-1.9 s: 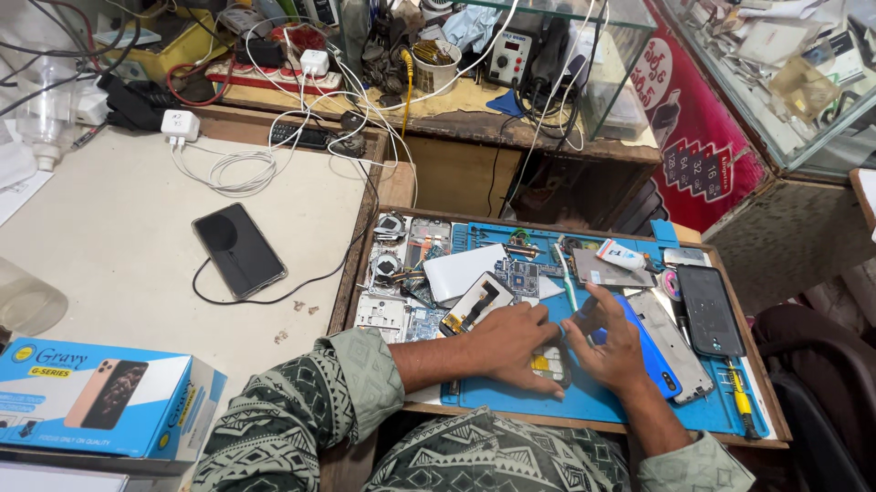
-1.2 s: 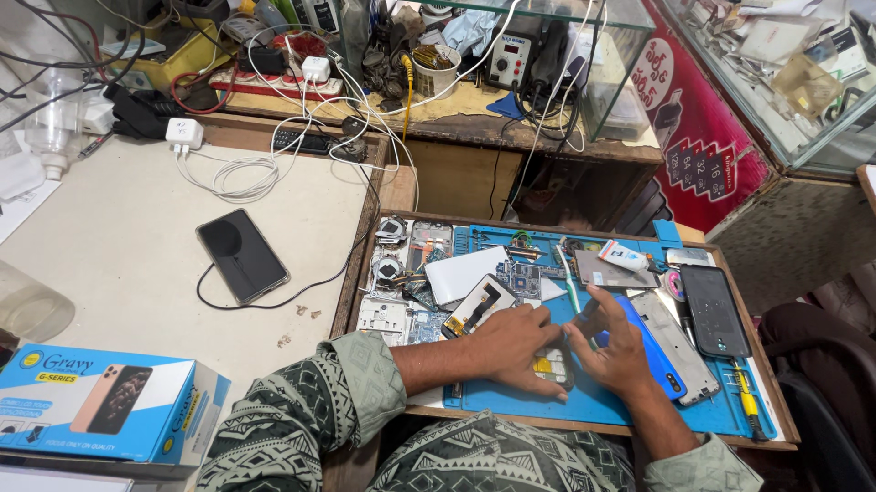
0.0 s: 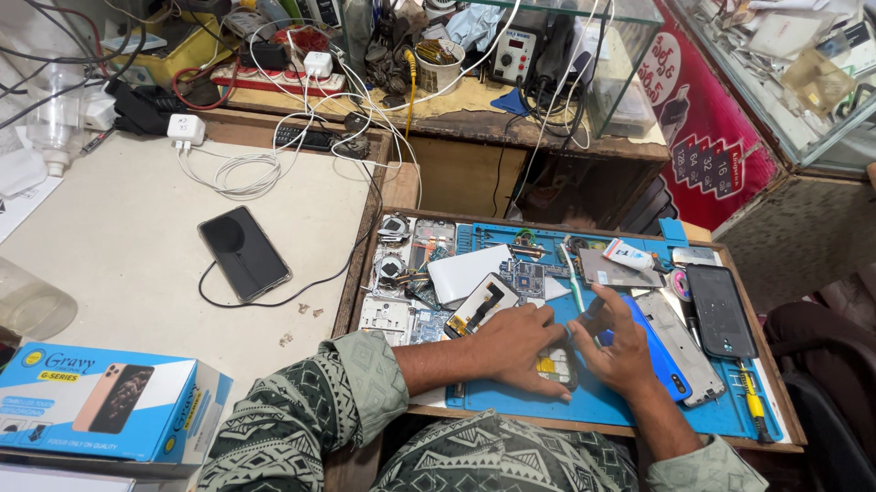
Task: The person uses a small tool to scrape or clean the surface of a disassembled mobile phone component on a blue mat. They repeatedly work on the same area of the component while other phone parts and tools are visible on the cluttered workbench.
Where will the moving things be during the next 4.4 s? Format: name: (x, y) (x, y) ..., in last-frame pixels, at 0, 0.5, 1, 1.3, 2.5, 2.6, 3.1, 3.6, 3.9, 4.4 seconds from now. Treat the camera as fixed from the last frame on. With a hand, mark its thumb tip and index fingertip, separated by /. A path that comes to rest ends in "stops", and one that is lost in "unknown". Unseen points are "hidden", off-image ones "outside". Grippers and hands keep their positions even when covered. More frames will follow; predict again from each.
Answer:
right hand: (573, 327)/(598, 286) (575, 328)/(596, 289) (572, 329)/(598, 287) (568, 329)/(593, 286) (572, 328)/(597, 287) (572, 328)/(596, 288) (573, 324)/(604, 289) (583, 316)/(609, 289) (580, 315)/(613, 295) (575, 312)/(613, 296)

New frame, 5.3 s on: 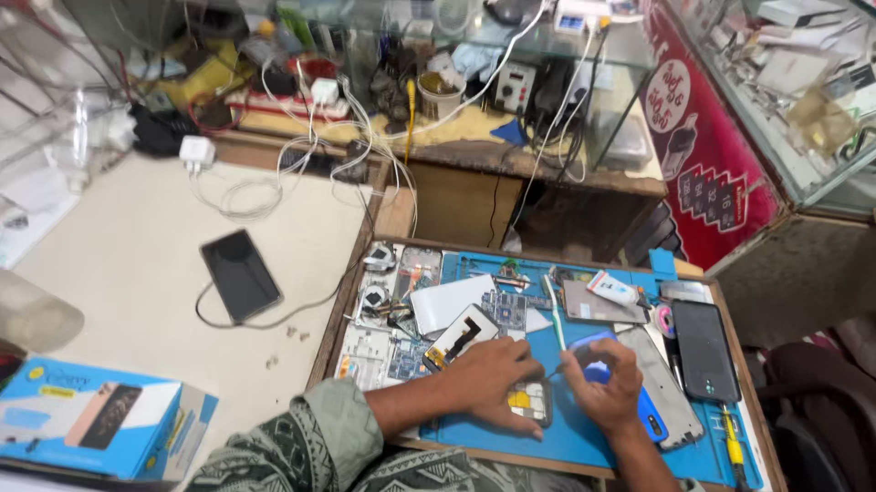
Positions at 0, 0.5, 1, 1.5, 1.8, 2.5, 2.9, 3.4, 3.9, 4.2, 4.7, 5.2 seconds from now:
right hand: (562, 354)/(594, 342) (571, 349)/(599, 329) (566, 344)/(593, 326) (570, 348)/(601, 328) (565, 348)/(597, 322) (561, 349)/(594, 323) (560, 352)/(592, 327) (559, 359)/(591, 326) (557, 359)/(589, 324) stops

